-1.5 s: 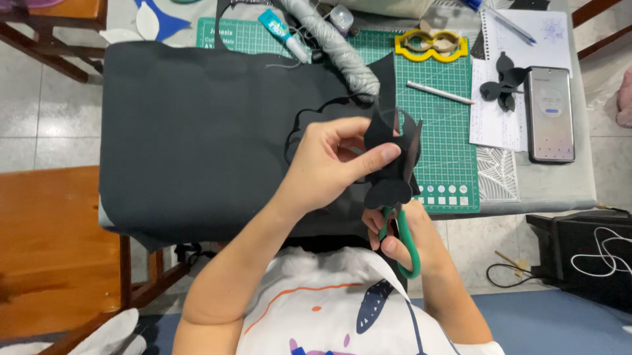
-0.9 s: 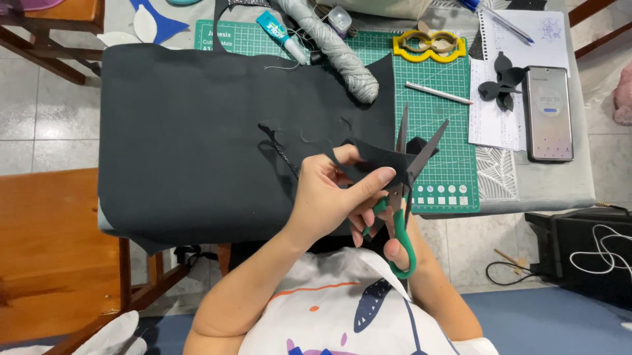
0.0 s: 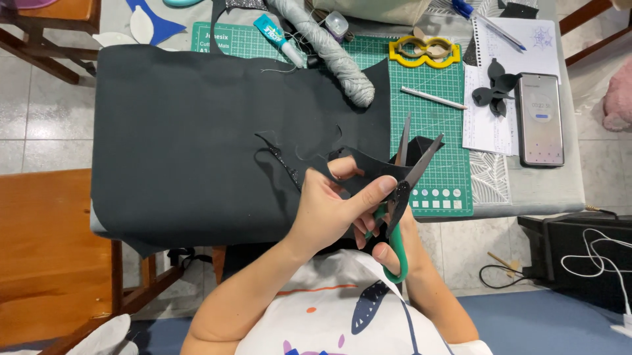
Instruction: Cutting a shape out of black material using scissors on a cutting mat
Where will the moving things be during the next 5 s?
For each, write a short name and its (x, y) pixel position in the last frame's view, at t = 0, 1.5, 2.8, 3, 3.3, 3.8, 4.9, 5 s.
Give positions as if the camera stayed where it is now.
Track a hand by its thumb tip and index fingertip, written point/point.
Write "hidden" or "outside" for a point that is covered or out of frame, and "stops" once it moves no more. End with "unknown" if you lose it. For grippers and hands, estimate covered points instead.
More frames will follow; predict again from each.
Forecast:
green-handled scissors: (395, 209) (402, 206) (405, 197) (403, 197) (403, 192) (394, 181) stops
black glittery bow-shaped cutout: (383, 176) (381, 179) (382, 173) (379, 169) (373, 156) (375, 132) stops
left hand: (390, 183)/(383, 187) (395, 183)/(388, 182) (379, 172)/(374, 171) (381, 167)/(378, 163) (386, 159)/(390, 130) (380, 136)/(369, 99) (386, 152)/(381, 141) (385, 152)/(382, 141)
right hand: (378, 251)/(367, 214) (393, 265)/(374, 226) (386, 252)/(386, 242) (385, 250)/(390, 236) (389, 240)/(391, 231) (380, 217)/(378, 215) (380, 221)/(374, 216) (378, 222)/(375, 218)

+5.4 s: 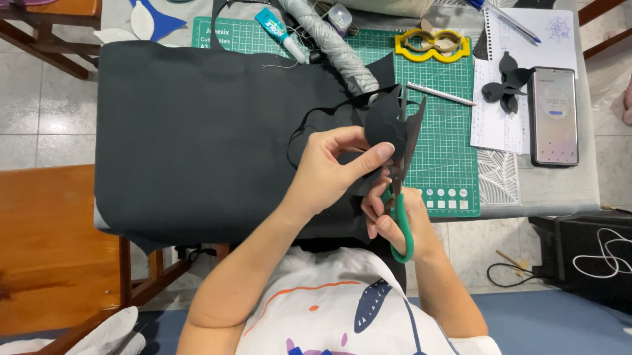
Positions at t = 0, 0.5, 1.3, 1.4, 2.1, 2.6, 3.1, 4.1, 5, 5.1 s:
green-handled scissors: (397, 183) (400, 186) (401, 182) (399, 182) (401, 187) (398, 191) (395, 186) (399, 188) (414, 193) (414, 192)
black glittery bow-shaped cutout: (386, 132) (385, 139) (393, 136) (390, 136) (391, 142) (393, 145) (391, 145) (393, 147) (398, 151) (398, 150)
left hand: (392, 152)/(391, 144) (392, 156)/(388, 158) (395, 143)/(392, 131) (391, 144)/(391, 140) (390, 152)/(408, 103) (393, 161)/(390, 109) (393, 161)/(390, 163) (389, 161)/(385, 168) (386, 175)/(385, 176) (387, 173)/(386, 175)
right hand: (376, 220)/(375, 216) (388, 229)/(378, 217) (389, 220)/(375, 211) (384, 222)/(373, 211) (394, 229)/(385, 217) (394, 236)/(377, 221) (390, 231)/(366, 210) (389, 238)/(378, 220) (403, 244)/(428, 228) (404, 244)/(427, 228)

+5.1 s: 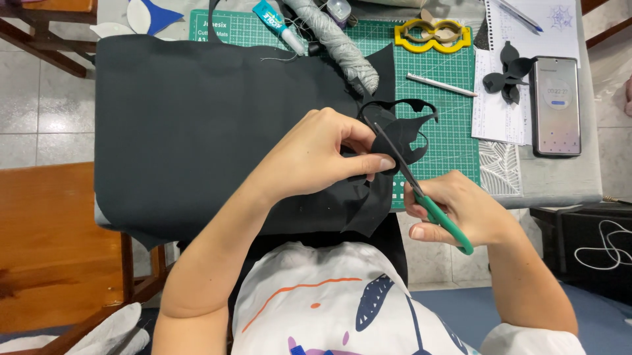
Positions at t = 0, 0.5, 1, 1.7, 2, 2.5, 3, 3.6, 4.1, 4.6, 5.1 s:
green-handled scissors: (413, 184) (392, 187) (385, 192) (389, 188) (392, 189) (409, 195) (412, 195) (389, 196) (390, 199) (394, 192) (399, 191)
black glittery bow-shaped cutout: (396, 141) (384, 153) (381, 159) (389, 157) (386, 160) (388, 170) (385, 172) (381, 180) stops
left hand: (386, 165)/(384, 166) (380, 155)/(380, 155) (374, 159)/(374, 162) (379, 157)/(380, 159) (378, 155)/(379, 158) (381, 165)/(385, 170) (388, 167)/(382, 173) (378, 164)/(373, 173) (379, 167)/(376, 176) (389, 159)/(387, 167) (388, 157)/(383, 167)
right hand: (403, 236)/(426, 220) (389, 236)/(368, 221) (384, 246)/(354, 217) (382, 237)/(360, 210) (382, 237)/(371, 219) (396, 250)/(410, 231) (407, 246)/(425, 229) (382, 245)/(366, 223) (383, 241)/(380, 231) (384, 237)/(377, 223) (391, 231)/(389, 226)

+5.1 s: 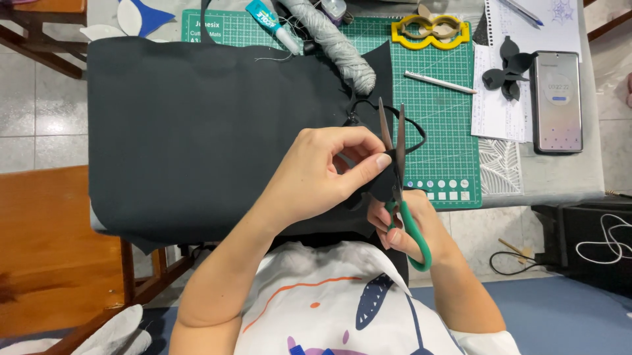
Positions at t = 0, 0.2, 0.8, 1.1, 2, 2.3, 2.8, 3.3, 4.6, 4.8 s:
green-handled scissors: (398, 192) (399, 191) (437, 163) (443, 154) (564, 113) (517, 188) (497, 206) (436, 164) (444, 178) (451, 170)
black glittery bow-shaped cutout: (381, 179) (376, 179) (367, 172) (362, 177) (504, 80) stops
black rectangular piece with traced outline: hidden hidden hidden hidden (377, 174) (377, 174) (375, 177) (369, 184) (347, 152) (349, 164)
left hand: (386, 158)/(381, 168) (382, 159)/(381, 168) (375, 149)/(375, 157) (375, 146)/(375, 157) (297, 178)/(303, 166) (361, 199)/(357, 158) (378, 184)/(375, 189) (375, 204)/(373, 207) (362, 159)/(355, 164) (374, 172)/(362, 173)
right hand: (390, 233)/(388, 227) (388, 231)/(400, 227) (404, 202)/(416, 198) (398, 179)/(403, 176) (508, 128)/(541, 124) (471, 190)/(483, 191) (447, 210)/(463, 207) (396, 188)/(412, 186) (391, 174)/(411, 189) (391, 165)/(418, 181)

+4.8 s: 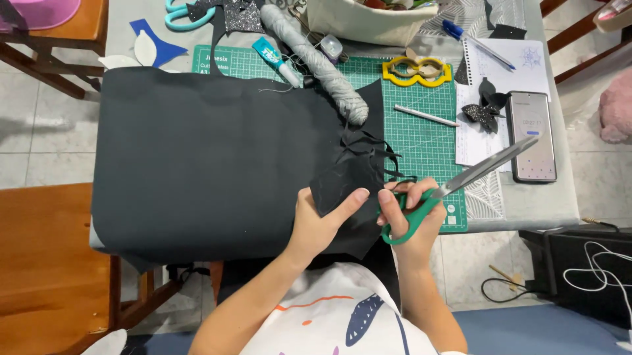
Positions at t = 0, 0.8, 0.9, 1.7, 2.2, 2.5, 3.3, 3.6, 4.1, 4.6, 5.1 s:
green-handled scissors: (438, 193) (377, 222) (376, 221) (378, 225) (381, 229) (383, 225) (388, 233) (391, 234) (393, 260) (390, 228) (388, 228)
black rectangular piece with traced outline: (346, 185) (344, 180) (345, 181) (345, 187) (351, 186) (355, 187) (355, 188) (355, 189) (337, 159) (359, 184) (357, 191)
left hand: (368, 194)/(357, 195) (363, 185)/(366, 194) (363, 187)/(365, 205) (364, 192)/(367, 211) (367, 190)/(357, 203) (375, 196)/(366, 220) (372, 197)/(357, 219) (373, 199)/(358, 222) (353, 170)/(341, 188) (372, 192)/(358, 214) (372, 200)/(354, 222)
right hand: (384, 187)/(409, 203) (366, 261)/(360, 251) (366, 259)/(358, 247) (369, 262)/(362, 252) (370, 264)/(369, 258) (377, 266)/(366, 249) (384, 270)/(377, 262) (388, 275)/(384, 266) (404, 297)/(388, 289) (392, 269)/(378, 257) (391, 273)/(382, 258)

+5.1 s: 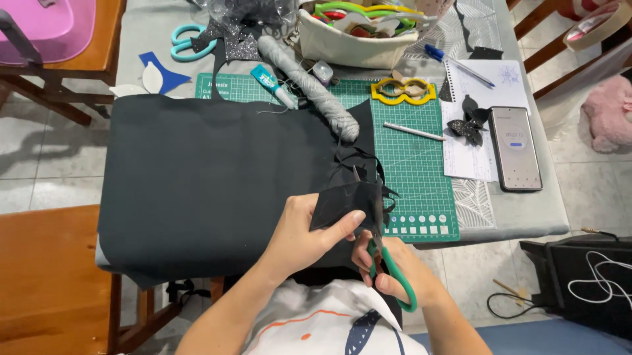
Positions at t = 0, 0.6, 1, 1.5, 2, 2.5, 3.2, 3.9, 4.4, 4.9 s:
black rectangular piece with traced outline: (347, 205) (344, 206) (344, 208) (344, 210) (343, 215) (341, 218) (340, 215) (338, 214) (341, 210) (353, 223)
left hand: (361, 213)/(346, 234) (360, 216)/(346, 240) (357, 216)/(344, 239) (361, 211)/(351, 224) (364, 215)/(350, 242) (358, 217)/(348, 238) (359, 214)/(347, 232) (362, 220)/(343, 239) (361, 211)/(333, 225) (368, 215)/(359, 221)
right hand: (380, 281)/(374, 269) (390, 285)/(395, 275) (388, 285)/(398, 276) (377, 280)/(370, 270) (358, 279)/(348, 268) (364, 281)/(360, 275) (366, 274)/(363, 268) (383, 289)/(396, 280) (384, 287)/(397, 277) (365, 277)/(349, 262)

